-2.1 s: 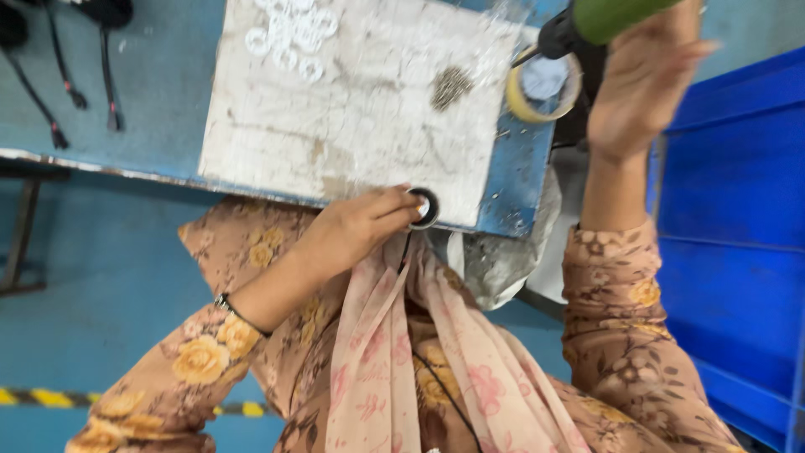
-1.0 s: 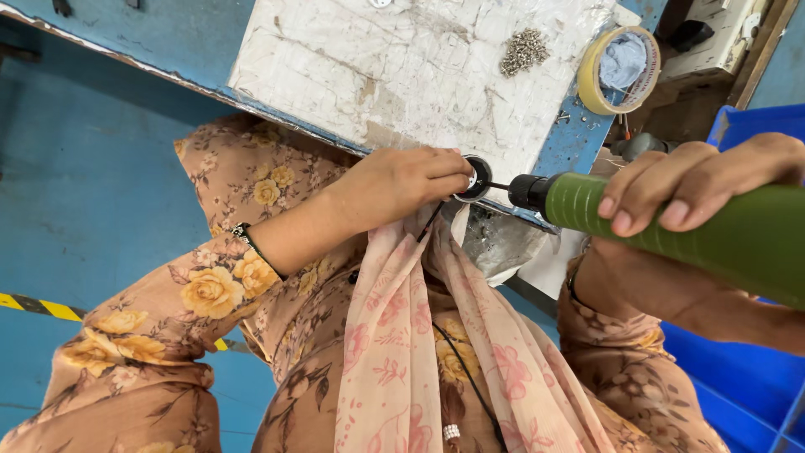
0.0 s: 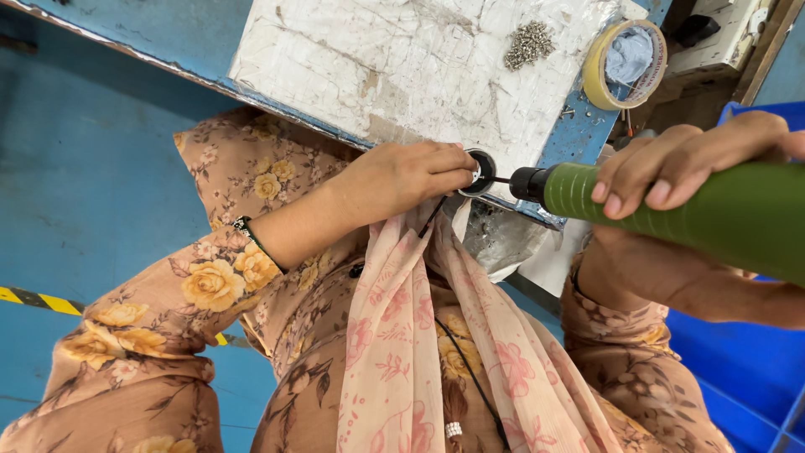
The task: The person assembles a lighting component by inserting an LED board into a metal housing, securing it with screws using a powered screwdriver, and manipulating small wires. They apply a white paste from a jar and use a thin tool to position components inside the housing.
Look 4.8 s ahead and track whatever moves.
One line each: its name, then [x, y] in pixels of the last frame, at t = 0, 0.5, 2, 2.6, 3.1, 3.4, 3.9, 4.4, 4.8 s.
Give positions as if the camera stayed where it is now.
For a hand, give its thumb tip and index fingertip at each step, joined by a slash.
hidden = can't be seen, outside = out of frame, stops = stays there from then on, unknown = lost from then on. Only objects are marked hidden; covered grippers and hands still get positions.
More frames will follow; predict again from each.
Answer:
green powered screwdriver: [667, 208] [671, 200] [683, 198] [686, 205] [675, 206] stops
left hand: [438, 184]/[464, 179] [439, 184]/[475, 171] [439, 186]/[458, 178] [475, 196]/[472, 160] [474, 181]/[477, 162] [464, 166]/[469, 152] [457, 161]/[463, 148] [463, 170]/[470, 155] [470, 169]/[482, 135]
right hand: outside/[784, 135] outside/[786, 125] outside/[731, 186] outside/[758, 205] outside/[773, 217] outside/[782, 229] [794, 286]/[758, 251] [773, 287]/[754, 251] outside/[765, 236]

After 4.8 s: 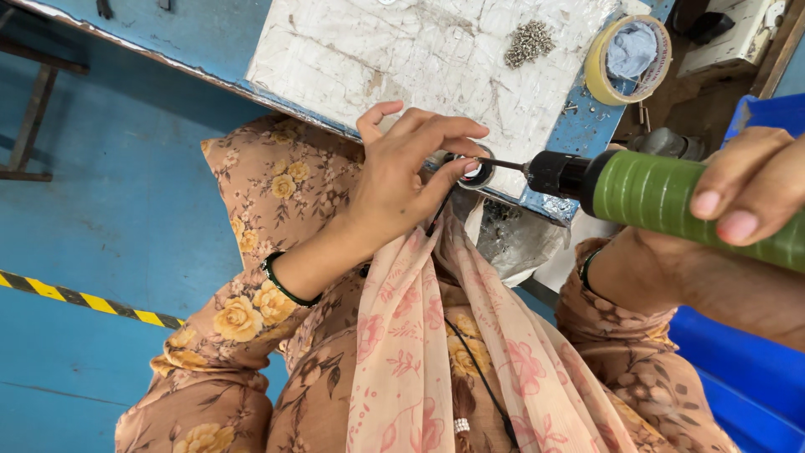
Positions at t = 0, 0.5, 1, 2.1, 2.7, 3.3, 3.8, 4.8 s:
green powered screwdriver: [679, 199] [677, 205] [666, 214] [637, 208] [640, 205] [637, 200] [634, 185] [701, 184]
left hand: [470, 162]/[481, 128] [456, 205]/[469, 171] [444, 178]/[462, 179] [440, 178]/[453, 182] [439, 176]/[461, 175] [438, 176]/[465, 173] [439, 176]/[462, 175] [448, 199]/[472, 141]
right hand: outside/[771, 222] outside/[749, 211] [769, 288]/[707, 224] [802, 337]/[741, 165] outside/[746, 161] [802, 319]/[728, 161] [779, 304]/[700, 114] outside/[773, 182]

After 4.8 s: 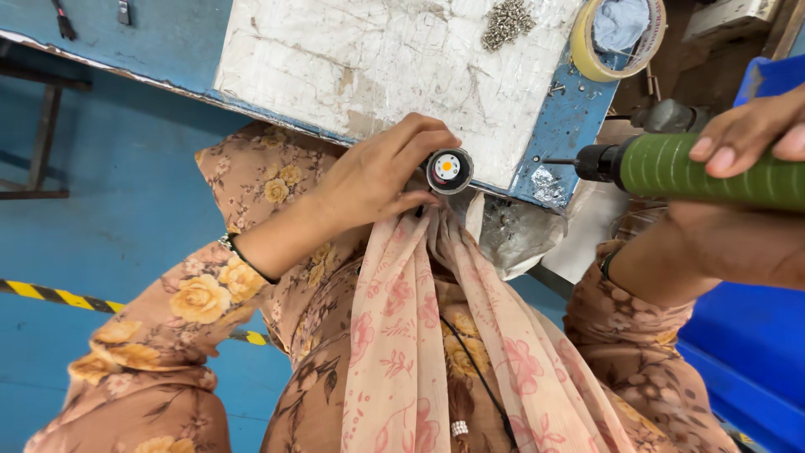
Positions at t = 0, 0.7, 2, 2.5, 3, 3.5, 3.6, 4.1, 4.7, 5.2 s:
green powered screwdriver: [698, 169] [695, 160] [677, 135] [668, 141] [658, 143] [652, 201] [652, 205] [633, 203] [572, 166] [590, 171]
left hand: [433, 201]/[450, 141] [439, 199]/[446, 108] [439, 104]/[456, 106] [439, 111]/[456, 117] [449, 114]/[458, 108] [435, 201]/[443, 166] [429, 188]/[445, 165] [427, 193]/[445, 176] [426, 191]/[439, 177] [427, 190]/[437, 177]
right hand: outside/[776, 161] outside/[746, 146] outside/[776, 150] outside/[768, 152] outside/[760, 151] outside/[747, 180] outside/[766, 172] [769, 276]/[718, 183] [696, 205]/[603, 157] [760, 275]/[640, 120]

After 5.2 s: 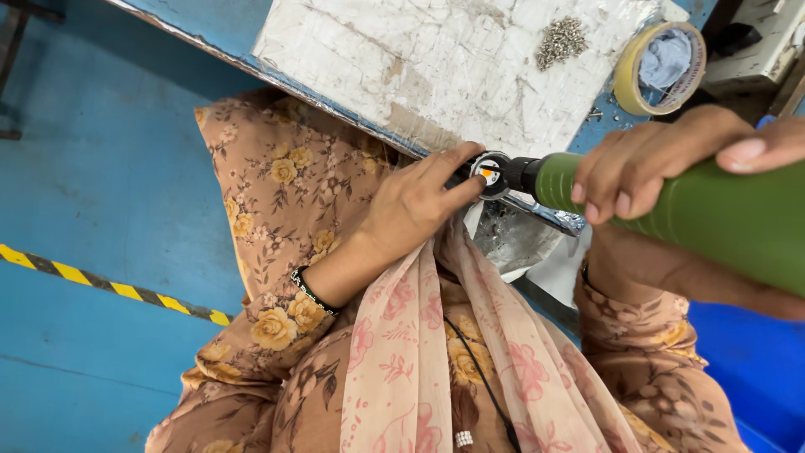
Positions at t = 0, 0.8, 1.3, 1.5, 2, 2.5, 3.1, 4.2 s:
green powered screwdriver: [667, 201] [696, 202] [691, 203] [687, 202] [695, 212] [670, 222] [658, 211] [714, 204]
left hand: [461, 192]/[476, 180] [462, 194]/[477, 167] [457, 187]/[482, 174] [459, 186]/[482, 172] [458, 183]/[481, 173] [461, 193]/[473, 178] [461, 188]/[471, 178] [480, 206]/[502, 131]
right hand: outside/[737, 162] outside/[745, 212] outside/[752, 228] outside/[748, 233] outside/[781, 195] outside/[783, 208] outside/[770, 192] outside

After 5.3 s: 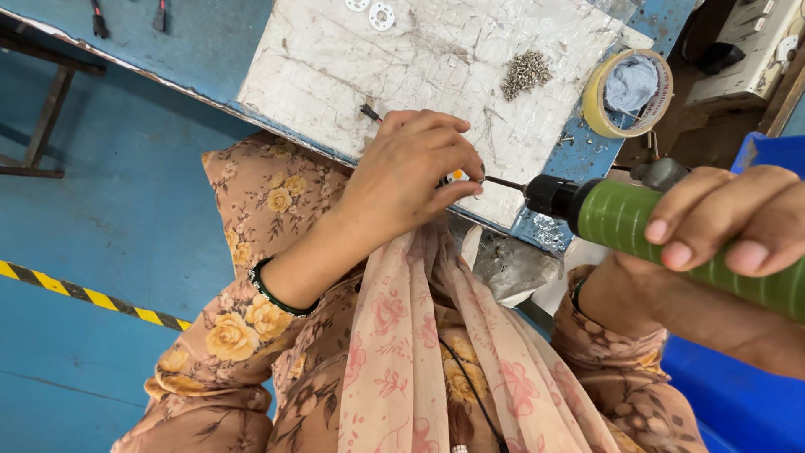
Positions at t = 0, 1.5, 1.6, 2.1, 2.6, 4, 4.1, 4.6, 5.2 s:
green powered screwdriver: [673, 232] [672, 231] [673, 231] [675, 233] [671, 234] [625, 215] [626, 215] [623, 213] [615, 212]
left hand: [478, 193]/[470, 177] [479, 188]/[481, 178] [479, 189]/[481, 180] [480, 189]/[483, 182] [478, 195]/[485, 157] [457, 162]/[452, 149] [458, 163]/[453, 150] [456, 171]/[458, 152] [453, 175]/[461, 151]
right hand: outside/[748, 264] [772, 284]/[754, 278] [787, 283]/[767, 277] [800, 289]/[774, 281] outside/[773, 276] [776, 339]/[698, 234] [772, 339]/[692, 230] [750, 310]/[678, 220] [751, 337]/[657, 215]

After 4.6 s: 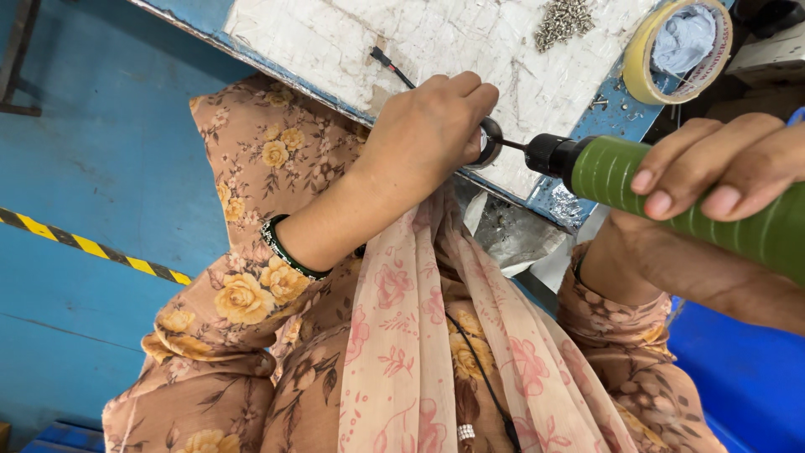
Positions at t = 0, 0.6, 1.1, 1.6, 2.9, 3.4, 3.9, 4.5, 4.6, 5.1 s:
green powered screwdriver: [667, 189] [665, 188] [631, 135] [648, 111] [665, 115] [711, 137] [708, 145] [734, 138] [744, 134] hidden
left hand: [471, 133]/[477, 111] [467, 137]/[480, 110] [464, 131]/[474, 101] [465, 126]/[473, 99] [480, 147]/[469, 91] [473, 163]/[471, 101] [470, 184]/[470, 146] [471, 140]/[466, 137] [469, 127]/[462, 134] [448, 71]/[443, 61]
right hand: outside/[729, 200] outside/[716, 193] outside/[701, 92] outside/[725, 35] outside/[738, 39] outside outside/[792, 126] outside outside [479, 197]/[561, 125]

